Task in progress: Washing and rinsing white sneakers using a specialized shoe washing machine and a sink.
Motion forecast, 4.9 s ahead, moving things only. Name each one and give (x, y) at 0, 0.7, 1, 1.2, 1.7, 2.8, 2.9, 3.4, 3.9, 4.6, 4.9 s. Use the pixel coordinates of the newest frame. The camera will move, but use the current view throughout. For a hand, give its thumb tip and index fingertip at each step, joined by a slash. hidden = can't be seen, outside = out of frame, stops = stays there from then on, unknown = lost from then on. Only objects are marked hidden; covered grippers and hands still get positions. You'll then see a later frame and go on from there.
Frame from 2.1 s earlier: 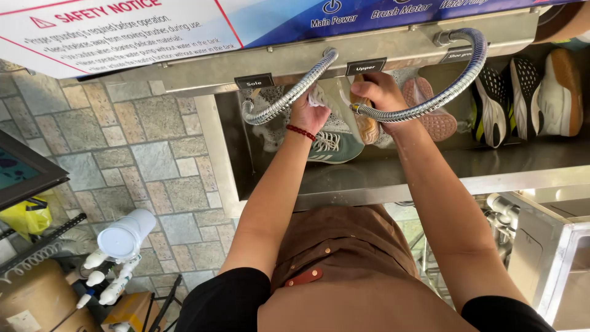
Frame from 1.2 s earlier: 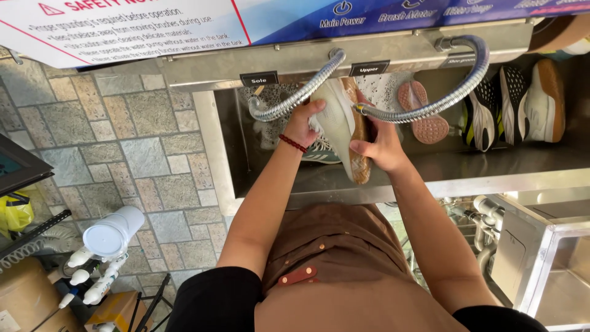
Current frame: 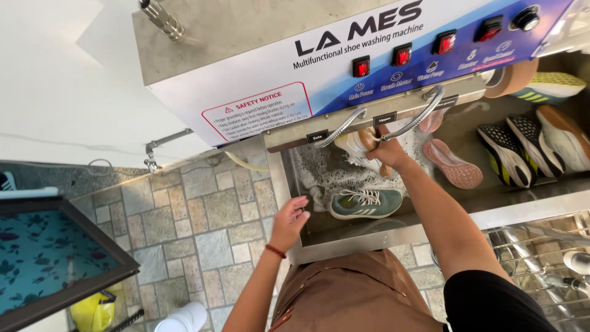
white sneaker with tan gum sole: (365, 150) (376, 157) (379, 159) (383, 162) (391, 158) (340, 188) (343, 190) (354, 192) (351, 187) (347, 200) (342, 190)
left hand: (305, 213)/(302, 198) (319, 218)/(315, 206) (318, 217)/(312, 206) (311, 216)/(306, 206) (313, 215)/(308, 204) (317, 206)/(305, 176) (313, 196)/(308, 173) (309, 177)/(324, 177) (295, 176)/(324, 176) (288, 186)/(324, 182) (284, 185)/(319, 190)
right hand: (366, 156)/(370, 129) (370, 143)/(375, 131) (366, 145)/(378, 129) (372, 153)/(393, 136) (377, 163)/(397, 139) (399, 171)/(385, 160) (404, 173)/(391, 161) (419, 176)/(405, 167) (429, 163)/(406, 158) (433, 183)/(407, 179) (377, 195)/(392, 170)

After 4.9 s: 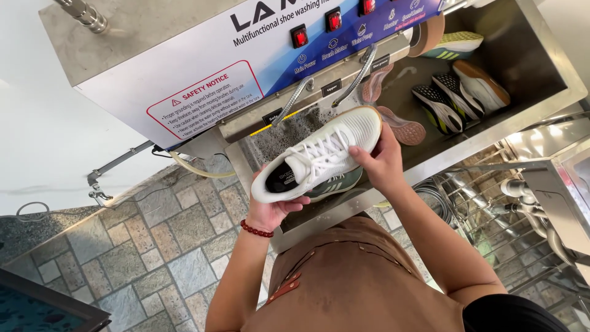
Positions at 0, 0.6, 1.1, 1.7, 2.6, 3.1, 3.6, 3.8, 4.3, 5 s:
white sneaker with tan gum sole: (319, 155) (336, 151) (406, 135) (357, 150) (330, 123) (329, 117) (328, 126) (325, 125) (324, 124) (327, 119)
left hand: (262, 165)/(296, 163) (275, 162)/(316, 174) (345, 152)/(384, 160) (339, 164)/(335, 163) (293, 118)/(303, 104) (282, 111)/(292, 96) (290, 126)/(294, 115) (287, 119)/(297, 107) (292, 124)/(306, 114) (288, 114)/(298, 101)
right hand: (352, 149)/(360, 125) (382, 173)/(384, 131) (464, 144)/(463, 82) (382, 158)/(364, 139) (338, 117)/(325, 115) (336, 112)/(328, 107) (334, 120)/(328, 116) (338, 131)/(331, 128) (340, 138)/(332, 130) (338, 125)/(333, 121)

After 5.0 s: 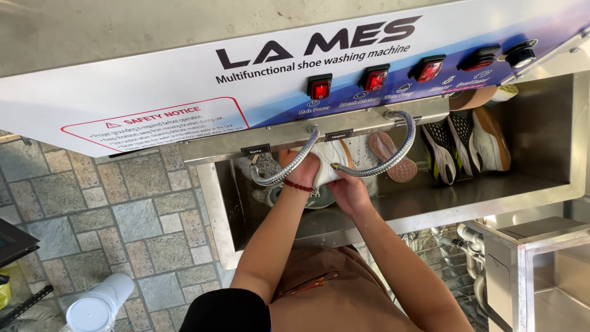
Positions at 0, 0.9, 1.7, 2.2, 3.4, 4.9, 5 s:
white sneaker with tan gum sole: (329, 159) (329, 151) (333, 170) (352, 198) outside outside outside
left hand: (286, 137)/(302, 125) (281, 128)/(297, 118) (301, 160)/(324, 150) (334, 209)/(341, 200) outside (567, 86)/(566, 83) (562, 87)/(561, 83)
right hand: (339, 170)/(334, 161) (330, 160)/(333, 142) (337, 210)/(333, 185) (411, 202)/(396, 178) outside/(572, 157) outside outside

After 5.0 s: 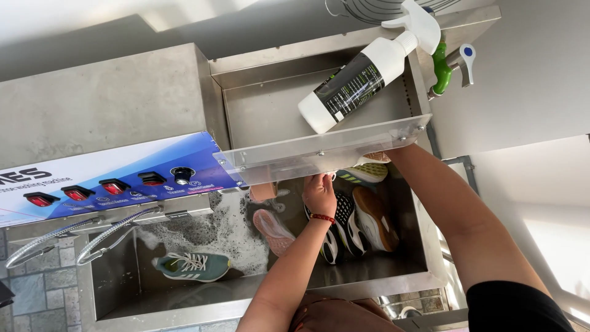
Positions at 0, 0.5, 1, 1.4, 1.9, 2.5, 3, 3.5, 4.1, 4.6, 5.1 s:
white sneaker with tan gum sole: (358, 162) (353, 161) (357, 157) (360, 156) (347, 159) (343, 166) (345, 165) (358, 159) (369, 157) (367, 153) (340, 171)
left hand: (329, 173)/(327, 170) (330, 170)/(329, 166) (328, 166)/(310, 157) (336, 155)/(322, 128) (329, 180)/(326, 147) (323, 185)/(322, 162) (326, 183)/(328, 157) (343, 184)/(345, 148) (358, 179)/(370, 146) (354, 179)/(352, 140) (318, 188)/(321, 173)
right hand: (371, 152)/(368, 137) (384, 175)/(382, 157) (343, 162)/(343, 142) (354, 155)/(356, 133) (388, 130)/(379, 127) (385, 125)/(374, 128) (387, 123)/(376, 127) (391, 119)/(382, 122) (403, 134)/(386, 135) (409, 133)/(392, 135) (384, 139)/(373, 138)

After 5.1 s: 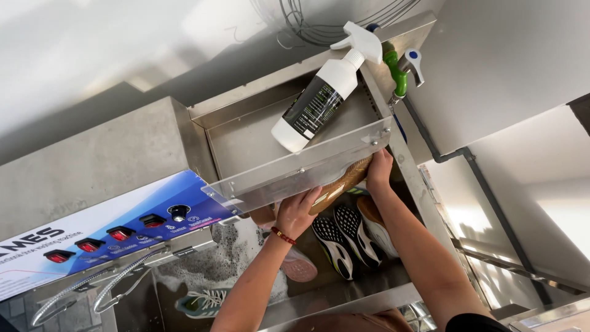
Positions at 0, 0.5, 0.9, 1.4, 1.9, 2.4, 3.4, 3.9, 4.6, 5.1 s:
white sneaker with tan gum sole: (339, 183) (340, 186) (341, 182) (349, 173) (355, 165) (352, 168) (391, 154) (415, 203) (350, 273) (360, 301)
left hand: (321, 203)/(319, 187) (310, 196)/(286, 188) (304, 190)/(296, 182) (334, 196)/(327, 164) (332, 164)/(332, 150) (326, 154)/(323, 154) (378, 145)/(368, 132) (397, 194)/(375, 180) (305, 247)/(321, 250) (312, 249)/(328, 252)
right hand: (376, 145)/(366, 146) (378, 152)/(368, 149) (382, 142)/(381, 145) (380, 135)/(372, 138) (391, 138)/(378, 139) (394, 127)/(393, 140) (437, 119)/(422, 143) (454, 166)/(442, 192) (352, 296)/(363, 292) (341, 320)/(355, 327)

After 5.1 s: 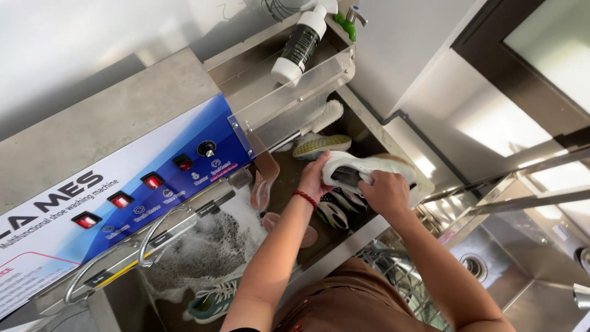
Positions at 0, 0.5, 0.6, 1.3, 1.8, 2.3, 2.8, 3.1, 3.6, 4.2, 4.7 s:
white sneaker with tan gum sole: (371, 172) (386, 132) (387, 128) (373, 116) (346, 124) (343, 126) (340, 126) (341, 126) (345, 118) (343, 114) (348, 116)
left hand: (326, 152)/(336, 158) (367, 129)/(379, 129) (371, 127)/(382, 128) (361, 113)/(357, 108) (333, 119)/(331, 120) (330, 120)/(328, 122) (328, 125)/(327, 127) (328, 130)/(330, 131) (332, 129)/(333, 128) (334, 126)/(334, 124) (338, 130)/(339, 128)
right hand: (363, 184)/(373, 188) (372, 132)/(384, 139) (375, 123)/(386, 129) (371, 82)/(364, 84) (342, 94)/(338, 94) (343, 92)/(342, 93) (335, 95)/(343, 90) (332, 98)/(343, 87) (327, 99)/(331, 81) (328, 104)/(328, 84) (337, 102)/(339, 81)

